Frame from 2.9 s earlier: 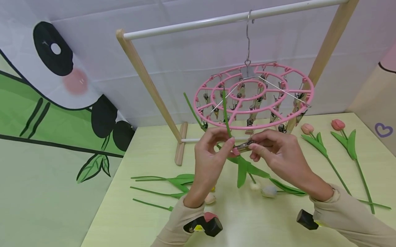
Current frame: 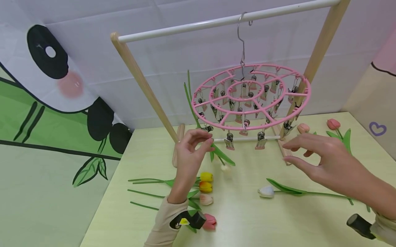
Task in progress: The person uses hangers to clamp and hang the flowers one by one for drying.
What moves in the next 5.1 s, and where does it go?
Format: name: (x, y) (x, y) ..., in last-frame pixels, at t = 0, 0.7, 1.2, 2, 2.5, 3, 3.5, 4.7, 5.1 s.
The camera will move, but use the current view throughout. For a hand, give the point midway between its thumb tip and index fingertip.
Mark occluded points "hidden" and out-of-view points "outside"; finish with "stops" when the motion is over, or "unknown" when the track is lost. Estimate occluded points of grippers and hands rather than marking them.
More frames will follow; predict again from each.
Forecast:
blue-white tulip: (303, 193) (303, 193) (303, 193) (303, 193) (303, 193) (303, 193) (299, 186) (303, 182) (304, 175)
left hand: (205, 137) (213, 136) (210, 131) (212, 134) (216, 137) (220, 138) stops
right hand: (279, 156) (295, 165) (306, 171) (316, 186) (320, 191) (325, 195) (327, 197) (338, 191) (343, 184)

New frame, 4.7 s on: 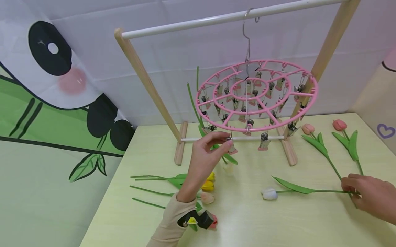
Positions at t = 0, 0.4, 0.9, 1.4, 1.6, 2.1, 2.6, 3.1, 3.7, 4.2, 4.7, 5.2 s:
blue-white tulip: (311, 191) (314, 186) (315, 183) (308, 179) (304, 179) (300, 178) (292, 177) (287, 174) (287, 176) (281, 175) (275, 176) (270, 173)
left hand: (225, 140) (225, 139) (225, 139) (225, 139) (225, 140) (225, 140) (225, 141) (227, 147) (243, 154) (253, 156) (260, 158) (263, 156)
right hand: (343, 194) (348, 187) (345, 173) (337, 164) (334, 161) (323, 158) (312, 150) (302, 146) (291, 146) (284, 147) (273, 151) (264, 150)

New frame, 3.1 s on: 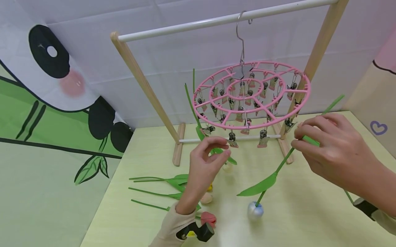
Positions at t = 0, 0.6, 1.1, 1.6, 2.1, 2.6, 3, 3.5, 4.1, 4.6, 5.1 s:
blue-white tulip: (278, 171) (277, 172) (271, 172) (266, 173) (263, 171) (254, 167) (241, 166) (235, 164) (234, 161) (232, 156) (234, 154)
left hand: (222, 146) (238, 153) (247, 155) (255, 157) (257, 155) (248, 155) (232, 150) (223, 145) (221, 142) (217, 138) (217, 136)
right hand: (293, 144) (282, 145) (276, 146) (265, 149) (257, 148) (255, 148) (250, 148) (242, 147) (238, 142) (243, 141) (244, 140)

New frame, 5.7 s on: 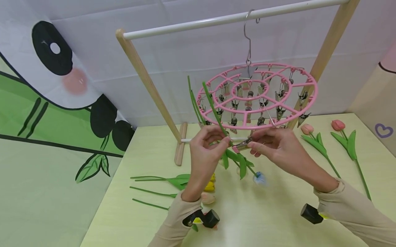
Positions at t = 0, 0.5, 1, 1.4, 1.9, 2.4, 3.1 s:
blue-white tulip: (238, 154) (228, 153) (221, 149) (219, 143) (214, 141) stops
left hand: (221, 134) (213, 135) (204, 135) (209, 136) (221, 135) (223, 136) unknown
right hand: (244, 143) (244, 148) (256, 155) (273, 155) (293, 150) (307, 145) unknown

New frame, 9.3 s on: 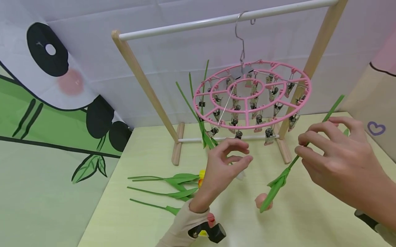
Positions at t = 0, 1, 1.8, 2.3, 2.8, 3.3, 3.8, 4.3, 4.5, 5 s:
pale pink tulip: (290, 167) (267, 166) (253, 163) (237, 160) (231, 160) (227, 159) (225, 155) (225, 153) (226, 152) (232, 150)
left hand: (243, 152) (260, 154) (249, 152) (232, 148) (226, 145) (220, 139) (216, 135) (214, 131) (216, 130) (222, 131)
right hand: (299, 151) (264, 146) (268, 151) (259, 140) (254, 142) (243, 134) (247, 137) (253, 134) (253, 134) (248, 137)

